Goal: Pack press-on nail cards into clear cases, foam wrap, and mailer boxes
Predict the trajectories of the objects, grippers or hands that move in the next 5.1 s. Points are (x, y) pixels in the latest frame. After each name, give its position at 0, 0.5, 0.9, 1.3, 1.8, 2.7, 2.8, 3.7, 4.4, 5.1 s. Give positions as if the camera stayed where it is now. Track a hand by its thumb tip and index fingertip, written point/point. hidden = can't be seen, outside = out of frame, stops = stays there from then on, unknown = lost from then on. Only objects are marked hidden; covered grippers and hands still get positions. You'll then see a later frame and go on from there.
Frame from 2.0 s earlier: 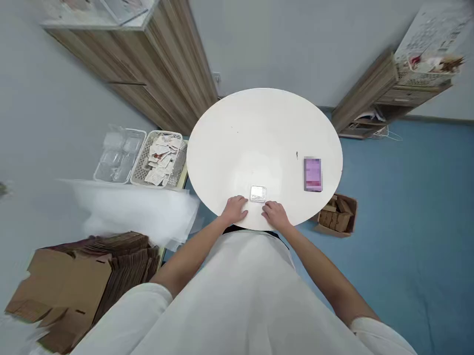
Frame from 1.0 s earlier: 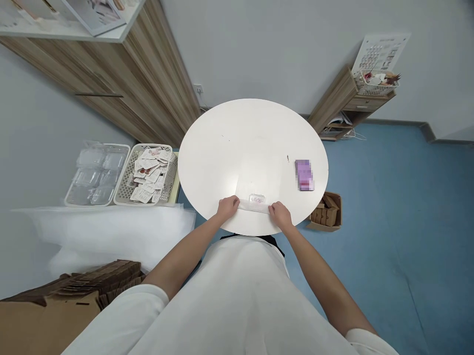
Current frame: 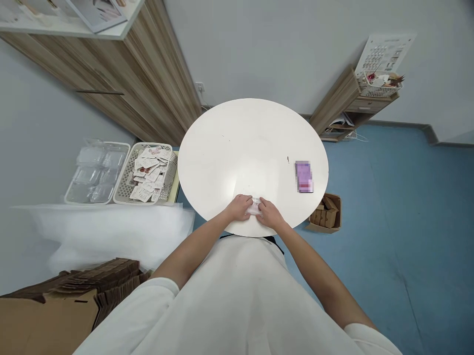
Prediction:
white foam wrap sheet: (255, 196) (252, 200) (252, 196) (252, 196) (252, 197) (250, 200) (249, 200) (250, 199) (244, 199) (238, 199)
left hand: (250, 215)/(252, 208) (249, 215)/(250, 211) (245, 201)/(246, 198) (240, 199)/(242, 197) (245, 215)/(251, 203) (243, 207)/(243, 207) (238, 204)/(237, 205) (247, 219)/(253, 206) (248, 222)/(251, 202) (231, 214)/(217, 208)
right hand: (258, 215)/(259, 210) (258, 216)/(257, 212) (261, 200)/(259, 198) (263, 199)/(261, 198) (258, 216)/(256, 203) (257, 208)/(257, 210) (258, 203)/(259, 209) (264, 210)/(273, 203) (254, 199)/(251, 198) (249, 209)/(248, 196)

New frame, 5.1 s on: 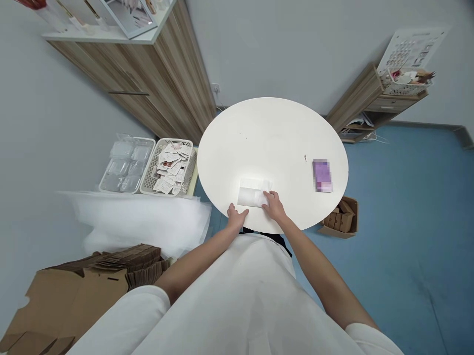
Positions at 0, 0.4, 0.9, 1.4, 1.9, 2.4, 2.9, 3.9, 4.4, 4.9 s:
left hand: (246, 209)/(233, 203) (248, 198)/(240, 195) (251, 197)/(249, 200) (265, 213)/(268, 209) (257, 204)/(262, 199) (257, 214)/(262, 205) (256, 209)/(260, 201) (253, 195)/(247, 195) (251, 197)/(248, 204) (254, 196)/(251, 198)
right hand: (264, 206)/(264, 192) (263, 206)/(263, 193) (263, 206)/(263, 196) (266, 199)/(265, 198) (266, 201)/(265, 194) (261, 222)/(259, 203) (262, 210)/(260, 203) (270, 207)/(264, 198) (274, 206)/(275, 195) (268, 197)/(269, 192)

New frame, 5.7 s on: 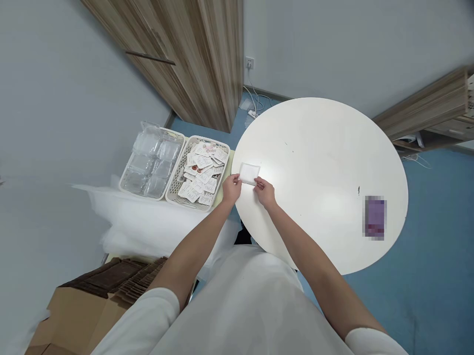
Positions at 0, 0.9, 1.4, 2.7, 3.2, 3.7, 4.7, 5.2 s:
brown cardboard mailer box: (78, 321) (78, 321) (78, 321) (113, 325) (92, 343) outside (261, 266) (320, 237)
left hand: (240, 181)/(240, 176) (241, 198)/(232, 190) (242, 272)/(233, 255) outside/(136, 345) outside/(143, 351) outside (224, 312)/(221, 292) (286, 251)/(289, 243)
right hand: (257, 189)/(254, 180) (269, 212)/(271, 195) (262, 244)/(257, 235) (143, 303)/(148, 297) outside/(128, 342) outside/(125, 322) (321, 294)/(308, 266) (358, 259)/(346, 258)

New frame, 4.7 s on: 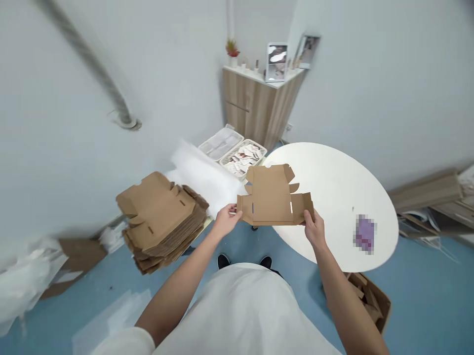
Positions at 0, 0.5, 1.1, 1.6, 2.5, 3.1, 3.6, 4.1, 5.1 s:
brown cardboard mailer box: (272, 196) (316, 217) (312, 207) (312, 206) (310, 207) (307, 207) (303, 205) stops
left hand: (240, 214)/(240, 208) (287, 213)/(290, 212) (285, 199)/(284, 192) (287, 218)/(292, 215) (290, 216)/(305, 200) (283, 216)/(292, 195) (278, 200)/(280, 199) (290, 208)/(288, 198) (285, 218)/(291, 197)
right hand: (306, 212)/(301, 209) (342, 240)/(333, 243) (331, 236)/(336, 231) (332, 214)/(338, 212) (326, 212)/(323, 208) (305, 231)/(315, 212) (302, 230)/(311, 210) (296, 229)/(309, 208) (297, 231)/(306, 209)

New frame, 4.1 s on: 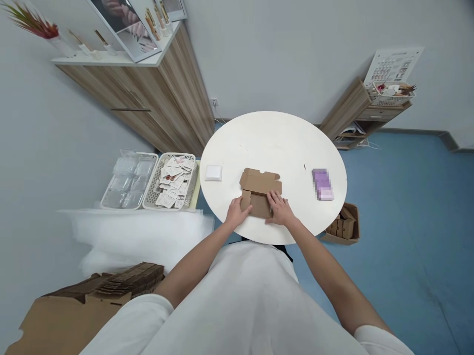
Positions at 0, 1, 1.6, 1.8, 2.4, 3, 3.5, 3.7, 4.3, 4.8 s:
brown cardboard mailer box: (259, 194) (257, 197) (261, 196) (260, 196) (262, 195) (264, 195) (272, 189) (275, 187) stops
left hand: (250, 207)/(243, 197) (250, 222)/(245, 193) (254, 222)/(249, 193) (255, 223)/(249, 193) (255, 218)/(245, 197) (249, 214)/(248, 205) (262, 211)/(261, 200) (265, 209)/(263, 195) (248, 204)/(244, 198) (208, 177)/(203, 176)
right hand: (266, 222)/(267, 193) (267, 224)/(265, 197) (287, 210)/(289, 203) (282, 207)/(282, 202) (278, 210)/(278, 210) (279, 208)/(282, 205) (291, 206)/(289, 199) (294, 203)/(290, 198) (289, 203)/(292, 195) (230, 183)/(229, 181)

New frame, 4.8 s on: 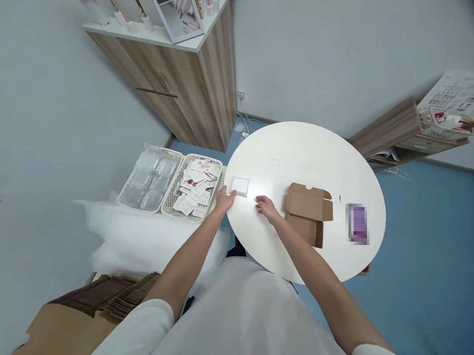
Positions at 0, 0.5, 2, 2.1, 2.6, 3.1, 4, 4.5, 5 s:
white foam wrap sheet: (239, 185) (240, 186) (325, 239) (326, 239) (353, 243) (353, 243) hidden hidden hidden
brown cardboard mailer box: (307, 215) (307, 215) (307, 215) (307, 215) (307, 215) (310, 208) (310, 220) (302, 223) (305, 225)
left hand: (234, 191)/(227, 186) (235, 189)/(234, 182) (294, 236)/(296, 227) (293, 236)/(297, 228) (294, 210)/(285, 203) (285, 190)/(290, 194) (303, 216)/(296, 218) (293, 227)/(283, 221) (296, 241)/(290, 223)
right hand: (258, 203)/(256, 199) (249, 191)/(249, 186) (309, 240)/(305, 231) (308, 240)/(304, 231) (337, 223)/(336, 214) (353, 204)/(331, 198) (341, 228)/(330, 224) (324, 234)/(324, 230) (331, 248)/(330, 232)

